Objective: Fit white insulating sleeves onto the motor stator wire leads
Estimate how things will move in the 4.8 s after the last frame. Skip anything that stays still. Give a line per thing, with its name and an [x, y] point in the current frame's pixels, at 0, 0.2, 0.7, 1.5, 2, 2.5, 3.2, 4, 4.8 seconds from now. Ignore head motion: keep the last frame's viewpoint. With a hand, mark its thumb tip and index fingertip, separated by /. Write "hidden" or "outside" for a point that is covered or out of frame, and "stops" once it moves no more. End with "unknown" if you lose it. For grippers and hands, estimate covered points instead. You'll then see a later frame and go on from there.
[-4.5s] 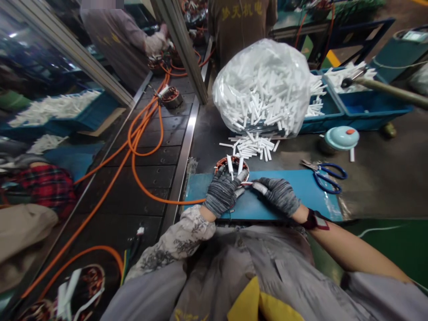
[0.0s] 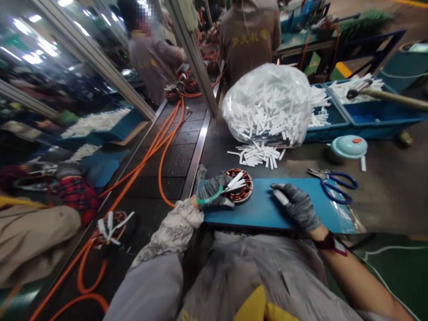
copper-wound motor stator: hidden [246, 185] [249, 189] [249, 192] [251, 194] [250, 193] [251, 194] [252, 197] [255, 198]
right hand: [275, 192]/[271, 187] [276, 188]/[270, 180] [258, 178]/[249, 176] [251, 193]/[248, 191] [271, 186]/[266, 175] [265, 197]/[254, 189] [259, 192]/[250, 188] [254, 195]/[251, 194] [275, 191]/[273, 185]

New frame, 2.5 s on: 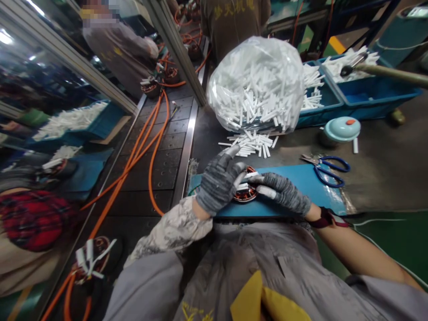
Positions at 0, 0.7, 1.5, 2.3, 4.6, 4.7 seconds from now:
copper-wound motor stator: [243, 185] [244, 185] [246, 188] [249, 189] [226, 168] [227, 168]
left hand: [245, 172]/[245, 164] [242, 182]/[243, 180] [246, 186]/[248, 180] [262, 182]/[255, 164] [232, 180]/[231, 163] [233, 180]/[232, 163]
right hand: [258, 187]/[247, 180] [252, 184]/[242, 180] [247, 186]/[244, 186] [268, 180]/[266, 175] [312, 68]/[318, 59] unknown

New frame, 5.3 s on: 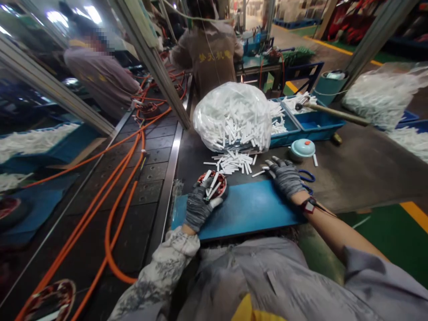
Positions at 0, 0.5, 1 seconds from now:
copper-wound motor stator: [212, 185] [220, 190] [220, 190]
white insulating sleeve: [259, 173] [257, 178] [241, 190]
small bunch of white sleeves: [274, 162] [267, 170] [267, 170]
left hand: [222, 196]/[212, 175] [227, 207]/[221, 190] [222, 201]/[224, 199]
right hand: [268, 169]/[264, 163] [261, 180]/[257, 173] [241, 191]/[236, 191]

